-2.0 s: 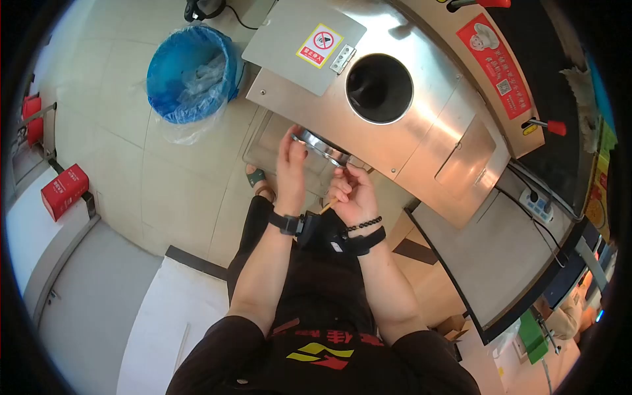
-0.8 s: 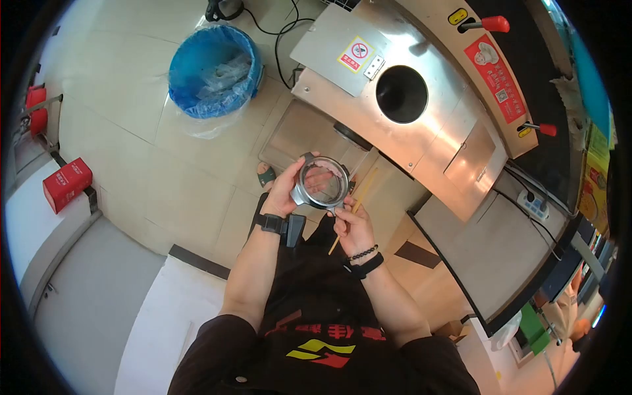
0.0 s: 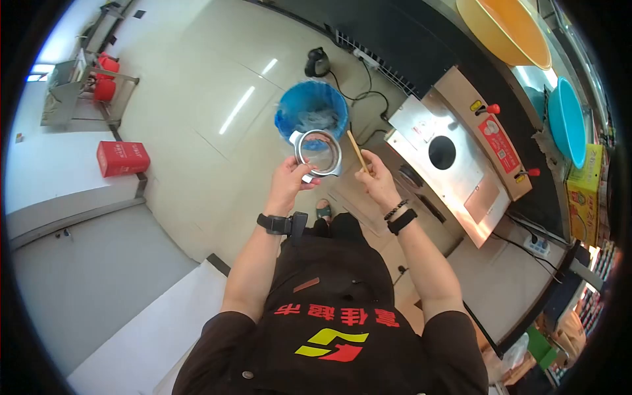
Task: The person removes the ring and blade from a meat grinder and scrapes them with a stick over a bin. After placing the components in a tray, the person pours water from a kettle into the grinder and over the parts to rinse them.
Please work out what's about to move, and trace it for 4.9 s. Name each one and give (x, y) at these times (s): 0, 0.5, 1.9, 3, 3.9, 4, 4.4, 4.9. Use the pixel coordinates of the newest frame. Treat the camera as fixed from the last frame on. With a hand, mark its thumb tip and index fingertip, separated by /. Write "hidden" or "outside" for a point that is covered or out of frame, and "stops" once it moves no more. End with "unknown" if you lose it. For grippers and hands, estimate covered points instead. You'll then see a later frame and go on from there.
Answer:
metal grinder locking ring: (318, 154) (289, 117) (282, 79) (287, 88) (288, 99) (286, 101) (286, 103) (289, 99)
wooden stick: (359, 156) (290, 123) (303, 88) (304, 101) (314, 100) (312, 101) (301, 108) (307, 101)
left hand: (308, 164)/(309, 161) (280, 123)/(282, 124) (279, 90)/(275, 85) (283, 98)/(280, 93) (281, 98)/(281, 103) stops
right hand: (358, 176)/(359, 157) (307, 132)/(298, 124) (313, 97)/(307, 92) (317, 110)/(310, 103) (318, 118)/(316, 106) (318, 117)/(316, 105) (311, 122)/(306, 116) (314, 117)/(312, 107)

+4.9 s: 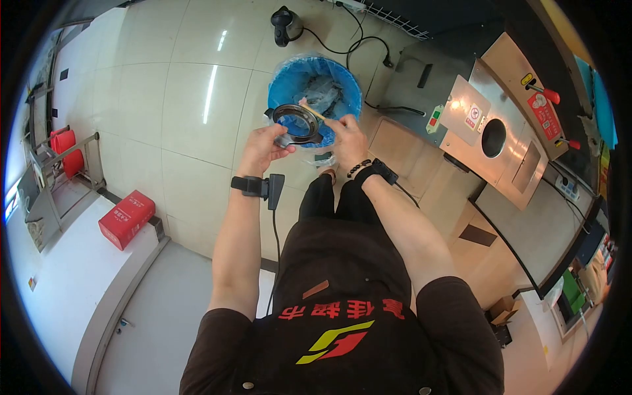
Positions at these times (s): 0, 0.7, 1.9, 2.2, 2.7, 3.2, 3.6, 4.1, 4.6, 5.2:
wooden stick: (318, 115) (344, 116) (312, 139) (320, 131) (327, 130) (332, 112) (346, 120) (305, 137) (322, 130) (352, 135)
left hand: (284, 128)/(286, 133) (282, 139)/(282, 139) (283, 143)/(275, 127) (285, 142)/(281, 133) (289, 132)/(288, 135) (285, 135)/(286, 137) (277, 141)/(278, 136) (291, 142)/(289, 135) (288, 135)/(285, 131) (289, 145)/(287, 139)
right hand: (337, 135)/(328, 123) (359, 131)/(352, 127) (333, 141)/(322, 141) (337, 140)/(331, 135) (336, 137)/(328, 129) (345, 125)/(340, 116) (358, 132)/(354, 130) (324, 144)/(320, 141) (340, 137)/(335, 134) (365, 151)/(360, 141)

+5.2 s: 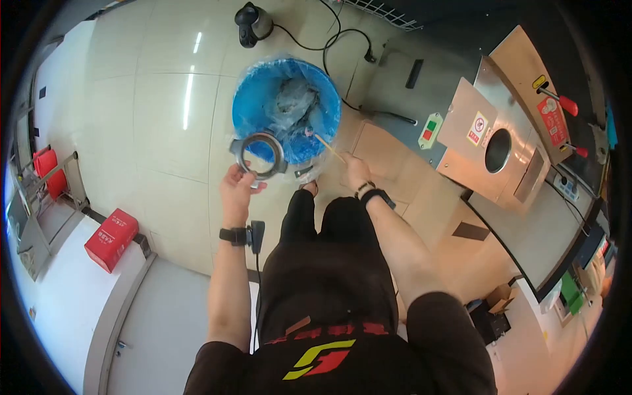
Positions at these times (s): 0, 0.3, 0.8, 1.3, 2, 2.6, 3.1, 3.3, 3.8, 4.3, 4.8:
metal grinder locking ring: (260, 156) (329, 174) (367, 173) (365, 167) (364, 161) stops
wooden stick: (330, 148) (381, 193) (427, 259) (387, 300) (415, 278) (492, 228) (493, 164) (490, 155) (488, 152) (486, 149) (518, 203)
left hand: (253, 173)/(251, 165) (331, 188)/(325, 183) (378, 183)/(372, 175) (378, 165)/(378, 157) (369, 164)/(367, 157) (392, 205)/(389, 202) (272, 202)/(270, 201) (215, 207)/(220, 207) (288, 194)/(293, 192) (372, 199)/(371, 195) (376, 203)/(374, 197)
right hand: (346, 166)/(340, 155) (384, 212)/(383, 203) (421, 276)/(425, 269) (380, 309)/(384, 306) (408, 286)/(411, 282) (491, 246)/(495, 237) (502, 175)/(496, 167) (498, 163)/(494, 159) (492, 167)/(489, 164) (492, 165)/(490, 164) (513, 226)/(522, 215)

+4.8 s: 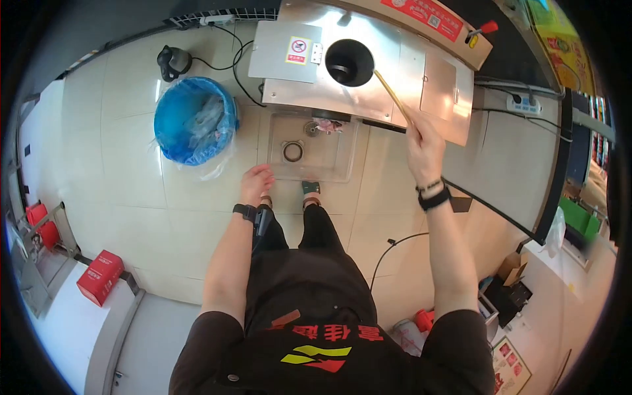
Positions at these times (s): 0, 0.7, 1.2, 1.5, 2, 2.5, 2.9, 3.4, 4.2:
wooden stick: (393, 97) (386, 226) (381, 258) (382, 253) (404, 221) (365, 165) (370, 162) (358, 143) (359, 135)
round perforated grinder plate: (312, 128) (312, 128) (318, 138) (321, 158) (321, 158) (321, 158) (321, 158) hidden hidden
left hand: (267, 171)/(268, 167) (302, 142)/(297, 137) (318, 148)/(318, 131) (310, 156)/(311, 146) (311, 150)/(309, 148) (255, 162)/(254, 161) (303, 136)/(304, 135) (311, 127)/(316, 129) (312, 126)/(320, 127)
right hand: (408, 128)/(409, 107) (374, 275)/(378, 269) (376, 264)/(379, 262) (376, 260)/(380, 257) (402, 232)/(404, 225) (371, 190)/(372, 177) (362, 181)/(362, 175) (347, 129)/(345, 128) (341, 128)/(341, 129)

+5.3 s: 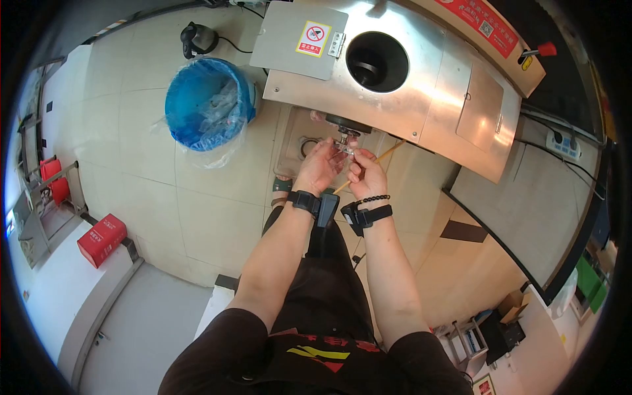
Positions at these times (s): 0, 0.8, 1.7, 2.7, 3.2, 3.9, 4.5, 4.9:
wooden stick: (376, 161) (296, 200) (117, 139) (87, 153) (96, 124) (99, 155) (116, 129) (119, 127)
cross-shaped grinder blade: (344, 148) (244, 190) (104, 147) (93, 148) (87, 153) (85, 174) (104, 152) (101, 152)
left hand: (329, 140)/(334, 140) (225, 176)/(233, 171) (99, 142)/(104, 142) (90, 141)/(94, 137) (83, 145)/(87, 139) (80, 159)/(86, 156) (85, 157)/(88, 147) (100, 164)/(94, 153)
right hand: (358, 150)/(360, 149) (270, 205)/(273, 196) (130, 147)/(121, 138) (104, 158)/(85, 151) (92, 155)/(97, 155) (92, 166)/(99, 165) (109, 150)/(114, 147) (112, 152)/(117, 152)

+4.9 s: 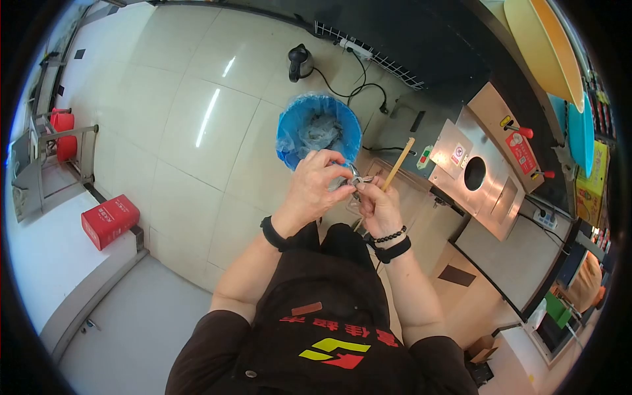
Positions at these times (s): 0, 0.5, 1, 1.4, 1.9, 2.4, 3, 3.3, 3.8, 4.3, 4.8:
wooden stick: (391, 175) (401, 187) (407, 204) (391, 203) (406, 198) (407, 188) (368, 117) (367, 100) (430, 131) (498, 224) (467, 238)
cross-shaped grinder blade: (355, 181) (363, 193) (371, 211) (360, 211) (364, 206) (368, 196) (332, 130) (327, 115) (373, 125) (436, 210) (399, 251)
left hand: (350, 191)/(348, 178) (355, 202)/(354, 189) (359, 207)/(360, 205) (348, 211)/(350, 206) (347, 227)/(345, 221) (356, 202)/(354, 199) (316, 116)/(316, 118) (311, 100)/(312, 101) (330, 140)/(334, 135) (376, 219)/(381, 206) (375, 256)/(381, 233)
right hand: (361, 184)/(368, 187) (369, 195)/(373, 192) (375, 215)/(380, 211) (363, 217)/(367, 214) (370, 210)/(375, 203) (370, 204)/(376, 196) (342, 126)/(343, 127) (333, 112)/(336, 113) (386, 134)/(391, 132) (448, 227)/(457, 214) (401, 260)/(415, 242)

